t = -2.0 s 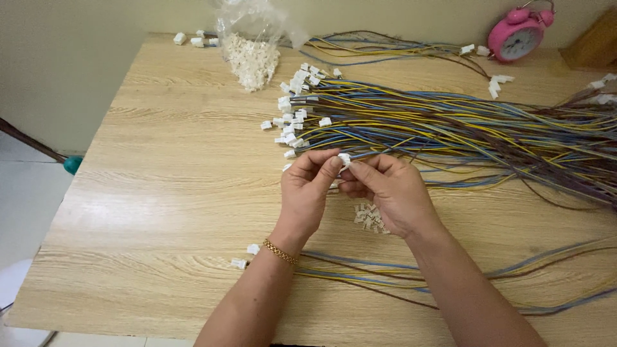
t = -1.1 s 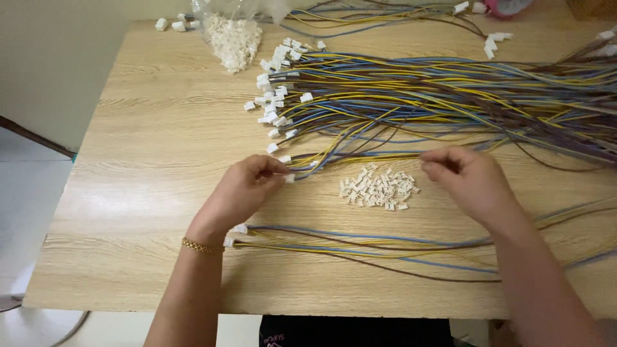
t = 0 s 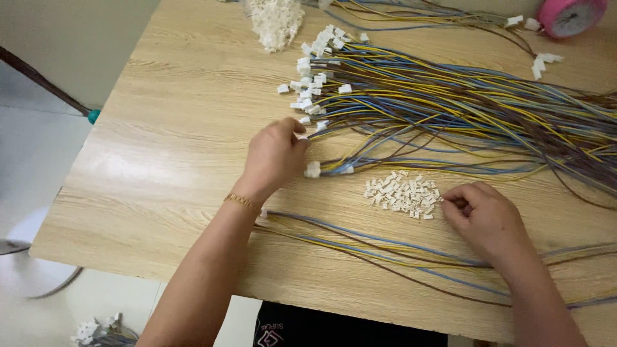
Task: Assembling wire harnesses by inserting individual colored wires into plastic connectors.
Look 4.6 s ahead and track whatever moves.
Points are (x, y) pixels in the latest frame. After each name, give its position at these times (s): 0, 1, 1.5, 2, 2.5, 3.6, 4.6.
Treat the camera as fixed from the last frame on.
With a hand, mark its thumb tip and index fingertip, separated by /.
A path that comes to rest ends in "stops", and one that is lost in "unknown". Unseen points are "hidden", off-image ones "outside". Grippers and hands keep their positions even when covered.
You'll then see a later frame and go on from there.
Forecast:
colored wire harness with white connector: (301, 138) (342, 113) (340, 113) (341, 116) (332, 114) (354, 121) (356, 121)
small white plastic clip: (442, 200) (372, 113) (367, 117) (367, 119) (356, 123) (355, 126) hidden
left hand: (302, 141)/(301, 133) (339, 115)/(345, 105) (331, 113)/(340, 105) (333, 112)/(342, 109) (324, 111)/(330, 109) (347, 124)/(352, 117) (349, 126)/(353, 117)
right hand: (443, 207)/(447, 199) (377, 118)/(372, 109) (369, 122)/(368, 110) (368, 125)/(367, 113) (355, 125)/(358, 113) (360, 127)/(359, 129) (363, 125)/(361, 129)

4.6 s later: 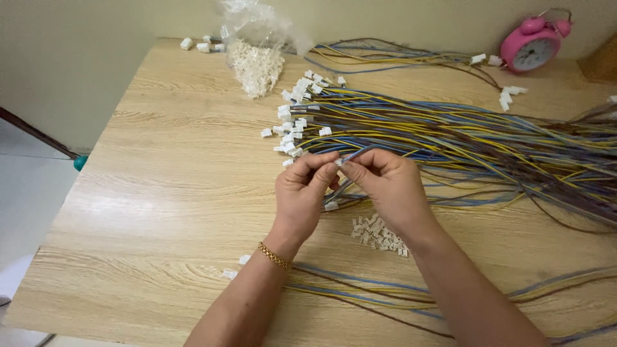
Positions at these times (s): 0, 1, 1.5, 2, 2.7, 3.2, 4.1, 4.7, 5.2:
colored wire harness with white connector: (339, 163) (319, 149) (320, 150) (320, 150) (322, 151) (325, 157) (328, 161) stops
small white plastic clip: hidden (395, 209) (386, 205) (396, 205) (396, 202) (333, 170) (329, 165) hidden hidden
left hand: (334, 167)/(337, 157) (310, 147)/(318, 139) (312, 148)/(319, 142) (312, 149)/(319, 141) (313, 149)/(321, 140) (316, 156)/(323, 150) (318, 160)/(326, 154) stops
right hand: (347, 166)/(345, 169) (396, 212)/(400, 207) (391, 208)/(395, 204) (402, 210)/(398, 207) (401, 208)/(395, 196) (338, 174)/(332, 168) (338, 166)/(335, 163) stops

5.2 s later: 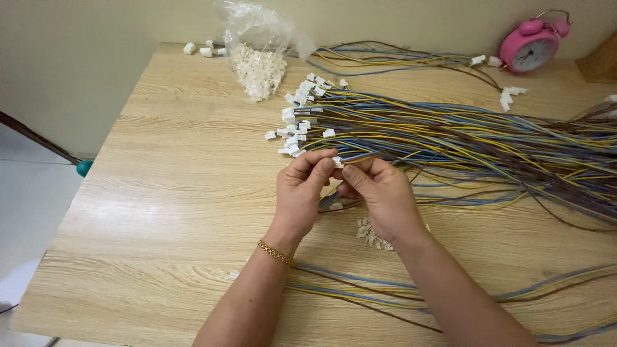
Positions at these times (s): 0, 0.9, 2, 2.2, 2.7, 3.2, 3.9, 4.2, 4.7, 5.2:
pile of small white plastic clips: (372, 236) (372, 236) (372, 236) (426, 238) (476, 235) (461, 227) stops
colored wire harness with white connector: (337, 162) (311, 168) (328, 194) (307, 202) (307, 202) (307, 202) hidden hidden hidden hidden
colored wire harness with white connector: hidden hidden hidden hidden hidden (297, 162) (324, 161) (327, 161) (327, 162) (321, 158)
small white plastic clip: hidden hidden hidden hidden hidden (498, 184) (373, 159) (353, 164) (348, 163) (355, 157)
left hand: (329, 162)/(335, 154) (304, 173)/(306, 169) (334, 201)/(332, 191) (398, 253)/(388, 201) (480, 268)/(460, 203) (304, 165)/(296, 153) (319, 162)/(323, 156) (317, 162)/(326, 155) (321, 161)/(324, 159) (315, 154)/(316, 154)
right hand: (349, 168)/(343, 167) (419, 183)/(417, 175) (410, 192)/(411, 189) (457, 196)/(453, 188) (489, 191)/(487, 183) (499, 189)/(500, 179) (383, 162)/(375, 149) (357, 168)/(352, 155) (347, 169)/(348, 154) (352, 161)/(356, 147)

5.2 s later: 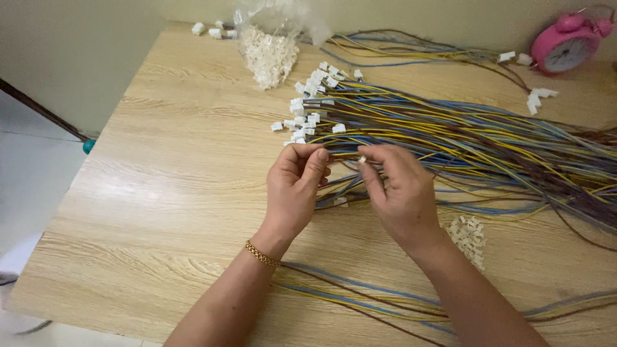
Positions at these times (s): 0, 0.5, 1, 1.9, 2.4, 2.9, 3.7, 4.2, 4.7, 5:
colored wire harness with white connector: (328, 157) (340, 160) (329, 154) (345, 168) (347, 167) (350, 169) (347, 167) (317, 145) (323, 152) (324, 153)
small white plastic clip: (362, 159) (359, 164) (358, 163) (345, 177) (347, 175) hidden hidden hidden hidden hidden
left hand: (322, 153)/(323, 153) (335, 155)/(333, 154) (321, 146)/(326, 150) (339, 165)/(345, 163) (340, 165)/(346, 163) (345, 168)/(349, 165) (342, 167)/(345, 162) (308, 141)/(310, 145) (314, 146)/(318, 146) (316, 146)/(321, 147)
right hand: (360, 163)/(364, 149) (362, 169)/(357, 157) (364, 166)/(361, 152) (352, 171)/(346, 171) (353, 173)/(349, 171) (353, 172)/(349, 170) (355, 171)/(355, 175) (501, 184)/(500, 175) (465, 222)/(471, 220) (466, 219)/(474, 217)

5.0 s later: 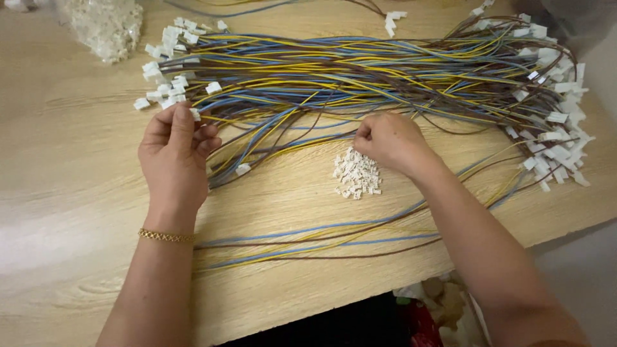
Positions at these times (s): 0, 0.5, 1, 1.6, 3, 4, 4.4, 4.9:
colored wire harness with white connector: (195, 115) (206, 119) (227, 124) (212, 121) (221, 128) (212, 182) stops
colored wire harness with white connector: hidden hidden hidden hidden hidden hidden (205, 114) (214, 134)
small white plastic clip: (353, 147) (315, 130) (237, 123) (225, 139) (221, 132) hidden hidden hidden
left hand: (182, 108)/(189, 109) (188, 113)/(196, 115) (217, 128)/(215, 120) (200, 121)/(206, 118) (206, 127)/(213, 122) (199, 124)/(195, 125) (213, 114)/(205, 111) (216, 142)/(203, 141)
right hand: (355, 145)/(362, 142) (322, 119)/(311, 116) (244, 116)/(234, 116) (233, 140)/(225, 133) (230, 130)/(229, 136) (342, 158)/(335, 149) (408, 175)/(404, 165) (406, 169)/(405, 159)

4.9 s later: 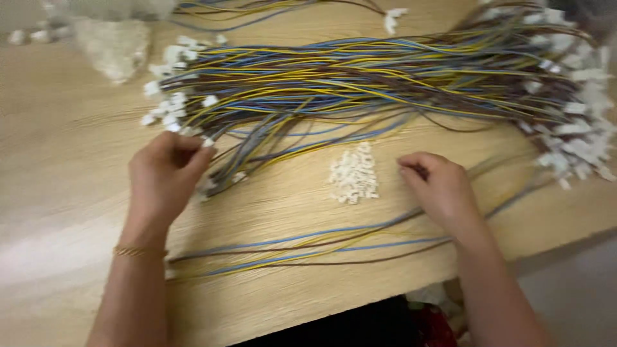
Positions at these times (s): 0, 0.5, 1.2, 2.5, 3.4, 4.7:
colored wire harness with white connector: (208, 143) (216, 146) (214, 144) (204, 146) (211, 146) (222, 144)
small white plastic clip: hidden (380, 163) (261, 128) (230, 140) (227, 143) (223, 147)
left hand: (210, 151)/(198, 150) (213, 147)/(216, 140) (208, 146)/(214, 137) (199, 148)/(204, 137) (205, 139)/(211, 142) (213, 144)/(220, 141)
right hand: (403, 170)/(403, 160) (382, 168)/(383, 160) (272, 120)/(261, 122) (230, 144)/(227, 137) (229, 141)/(226, 131) (224, 144)/(227, 149)

